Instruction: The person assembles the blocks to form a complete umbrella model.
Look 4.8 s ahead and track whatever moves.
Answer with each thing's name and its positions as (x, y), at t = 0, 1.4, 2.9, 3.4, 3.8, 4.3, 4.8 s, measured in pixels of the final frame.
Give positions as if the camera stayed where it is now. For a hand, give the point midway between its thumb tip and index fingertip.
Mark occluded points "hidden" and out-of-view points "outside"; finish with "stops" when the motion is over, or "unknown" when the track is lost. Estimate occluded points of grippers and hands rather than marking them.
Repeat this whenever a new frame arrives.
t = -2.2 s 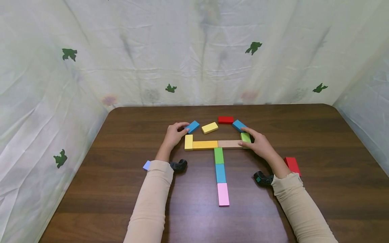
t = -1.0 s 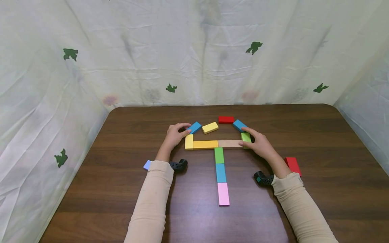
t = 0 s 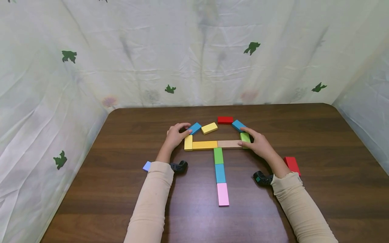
left hand: (186, 127) (200, 129) (200, 121) stops

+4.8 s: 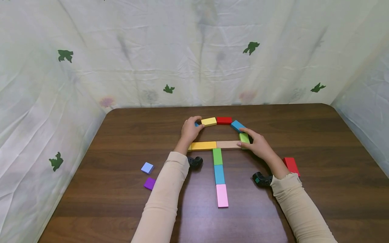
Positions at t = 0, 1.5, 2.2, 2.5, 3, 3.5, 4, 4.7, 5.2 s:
left hand: (197, 121) (190, 126) (190, 126) (189, 123) (186, 113) (174, 116) (157, 139) (147, 169) (149, 179)

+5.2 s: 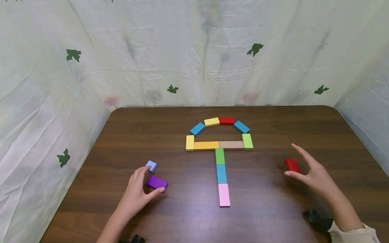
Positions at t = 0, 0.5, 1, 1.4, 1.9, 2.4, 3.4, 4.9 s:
purple rectangular block: (157, 184) (157, 184) (158, 183) (159, 183) (161, 183) (167, 185) (186, 190) (196, 203)
red rectangular block: (293, 167) (293, 167) (293, 168) (293, 169) (291, 166) (282, 168) (251, 194) (227, 222)
left hand: (152, 177) (154, 183) (153, 183) (154, 183) (157, 183) (163, 184) (182, 191) (192, 203)
right hand: (283, 159) (286, 165) (288, 167) (287, 168) (282, 167) (274, 168) (240, 193) (218, 221)

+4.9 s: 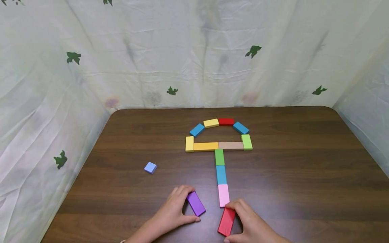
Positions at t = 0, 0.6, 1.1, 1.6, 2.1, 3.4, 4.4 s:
red rectangular block: (227, 221) (226, 222) (223, 222) (221, 222) (220, 221) (217, 220) hidden

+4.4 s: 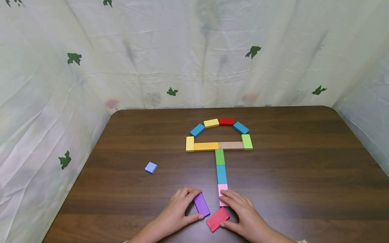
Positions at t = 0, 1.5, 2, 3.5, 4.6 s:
light blue square block: (151, 167) (151, 167) (151, 167) (152, 167) (172, 169)
left hand: (197, 203) (173, 177) (158, 168) (148, 167) (167, 170)

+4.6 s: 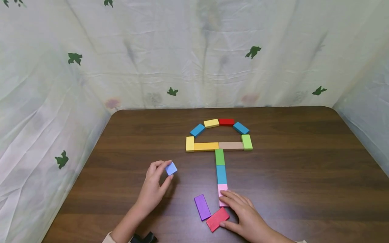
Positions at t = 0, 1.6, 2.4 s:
light blue square block: (171, 169) (194, 184) (196, 187)
left hand: (167, 170) (190, 184) (191, 186)

